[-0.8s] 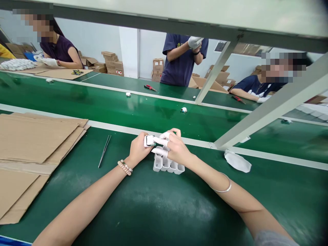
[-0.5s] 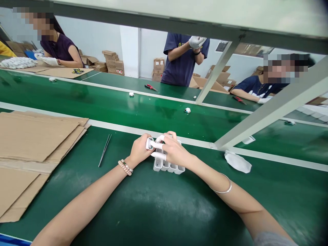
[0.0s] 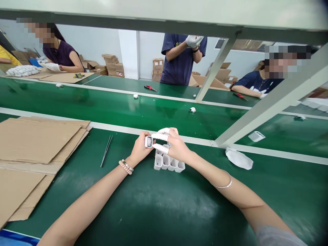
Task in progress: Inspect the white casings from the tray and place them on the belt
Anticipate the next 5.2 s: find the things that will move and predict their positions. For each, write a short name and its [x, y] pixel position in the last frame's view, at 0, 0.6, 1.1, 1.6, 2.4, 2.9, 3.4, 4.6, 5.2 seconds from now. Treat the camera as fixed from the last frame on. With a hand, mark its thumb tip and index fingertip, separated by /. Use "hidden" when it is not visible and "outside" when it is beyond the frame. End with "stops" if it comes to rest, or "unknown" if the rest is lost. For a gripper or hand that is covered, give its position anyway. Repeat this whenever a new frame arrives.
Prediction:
white charger casing with insert: [149, 142] [178, 125] [187, 124] [189, 125] [202, 128] stops
left hand: [154, 142]/[150, 137] [154, 142]/[149, 126] [149, 141]/[149, 130] [150, 141]/[150, 138] stops
right hand: [154, 146]/[150, 137] [167, 130]/[165, 123] [174, 126]/[173, 118] [171, 128]/[169, 126] [171, 129]/[170, 127] [173, 130]/[169, 127] [172, 129]/[169, 127] [243, 156]/[243, 156] [242, 155]/[243, 155]

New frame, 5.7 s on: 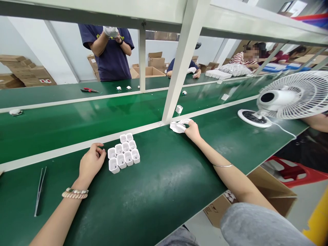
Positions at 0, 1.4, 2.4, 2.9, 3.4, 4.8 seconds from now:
right hand: [178, 125]/[179, 124] [178, 124]/[179, 123] [180, 123]/[182, 121] [178, 124]/[181, 120] [180, 122]/[179, 122] [184, 122]/[187, 130]

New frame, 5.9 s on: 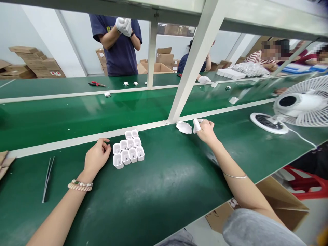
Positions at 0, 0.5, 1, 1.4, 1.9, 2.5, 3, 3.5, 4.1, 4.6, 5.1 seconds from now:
right hand: [194, 121]/[195, 134] [196, 118]/[193, 132] [195, 120]/[192, 130] [191, 124]/[194, 136] [190, 127]/[192, 136] [177, 136]/[177, 130] [183, 131]/[181, 128] [185, 129]/[181, 129] [184, 128]/[188, 118] [185, 127]/[186, 125] [183, 129]/[178, 120]

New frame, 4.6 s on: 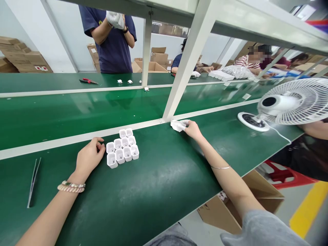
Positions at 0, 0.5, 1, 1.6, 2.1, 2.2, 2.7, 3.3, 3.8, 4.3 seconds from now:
right hand: [179, 126]/[180, 124] [177, 128]/[172, 119] [177, 126]/[171, 118] [173, 126]/[174, 115] [172, 125]/[172, 114] [173, 124]/[172, 114] [175, 124]/[172, 115] [174, 130]/[176, 124] [174, 134]/[177, 134] [175, 133]/[180, 134]

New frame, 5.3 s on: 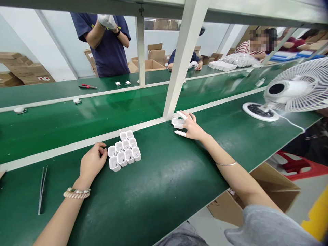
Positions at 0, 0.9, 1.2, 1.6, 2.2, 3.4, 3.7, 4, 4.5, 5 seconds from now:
right hand: [176, 132]/[178, 130] [175, 128]/[177, 127] [173, 129]/[172, 121] [177, 127]/[176, 116] [179, 125]/[179, 120] [182, 124]/[181, 122] [184, 124]/[184, 123] [182, 128]/[189, 126] [181, 130]/[188, 127] [186, 136]/[184, 131]

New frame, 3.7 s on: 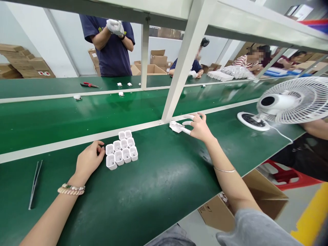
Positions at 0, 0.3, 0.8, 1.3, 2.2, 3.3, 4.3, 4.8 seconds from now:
right hand: [181, 128]/[182, 127] [180, 132]/[186, 130] [179, 134]/[185, 131] [183, 139]/[182, 134] [183, 143]/[179, 135] [180, 131]/[181, 134] [180, 132]/[181, 134] [174, 137]/[171, 134]

